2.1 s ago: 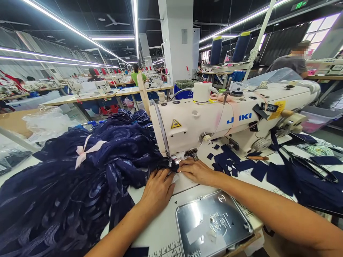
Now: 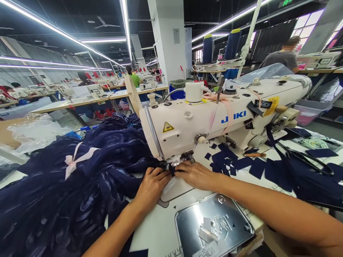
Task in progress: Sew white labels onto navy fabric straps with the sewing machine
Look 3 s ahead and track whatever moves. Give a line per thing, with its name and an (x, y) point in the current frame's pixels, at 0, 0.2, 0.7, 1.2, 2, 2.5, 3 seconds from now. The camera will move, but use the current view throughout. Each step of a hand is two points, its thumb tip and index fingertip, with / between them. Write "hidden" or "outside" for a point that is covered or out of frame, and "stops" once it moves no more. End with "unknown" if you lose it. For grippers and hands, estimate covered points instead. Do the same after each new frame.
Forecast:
left hand: (164, 179)/(173, 177) (166, 179)/(173, 177) (162, 175)/(169, 172) (161, 173)/(165, 168) (162, 172)/(166, 166) (164, 167)/(164, 168) (168, 181)/(168, 182)
right hand: (181, 175)/(176, 176) (181, 175)/(175, 176) (180, 177)/(173, 170) (184, 181)/(184, 175) (187, 178)/(183, 180) (183, 177)/(180, 179) (187, 170)/(184, 167)

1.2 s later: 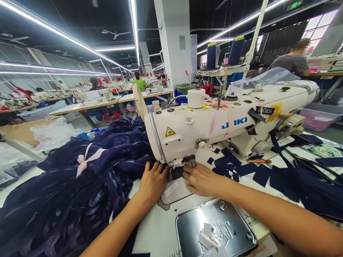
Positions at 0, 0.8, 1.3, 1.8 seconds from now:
left hand: (164, 175)/(168, 171) (165, 174)/(169, 169) (167, 169)/(167, 170) (171, 183)/(171, 184)
right hand: (186, 184)/(186, 178) (189, 181)/(185, 183) (185, 180)/(182, 182) (189, 173)/(187, 170)

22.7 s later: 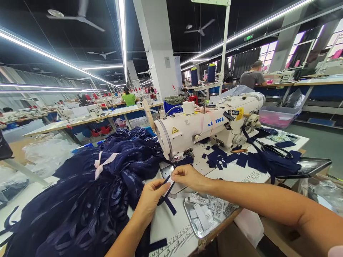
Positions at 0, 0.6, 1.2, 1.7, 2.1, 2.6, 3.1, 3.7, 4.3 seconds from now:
navy fabric strap: (165, 191) (177, 172) (179, 180) (179, 180) (180, 180) (179, 181) (181, 183) (182, 183) (183, 185)
small navy fabric piece: hidden (217, 146) (195, 161) (188, 169) (180, 168) (178, 170) (176, 169) (177, 169) (179, 171)
left hand: (172, 184)/(171, 188) (174, 175)/(178, 176) (179, 180)/(179, 183) (177, 181)/(178, 184) (176, 182)/(178, 184) (177, 182)/(178, 182) (180, 183)/(181, 186) (180, 183)/(181, 187) (181, 184)/(185, 186)
right hand: (168, 180)/(172, 181) (221, 150)/(220, 152) (200, 158)/(198, 159) (193, 177)/(192, 173) (186, 175)/(190, 178) (180, 173)/(183, 176) (181, 175)/(180, 177) (182, 175)/(182, 177) (182, 175)/(184, 178)

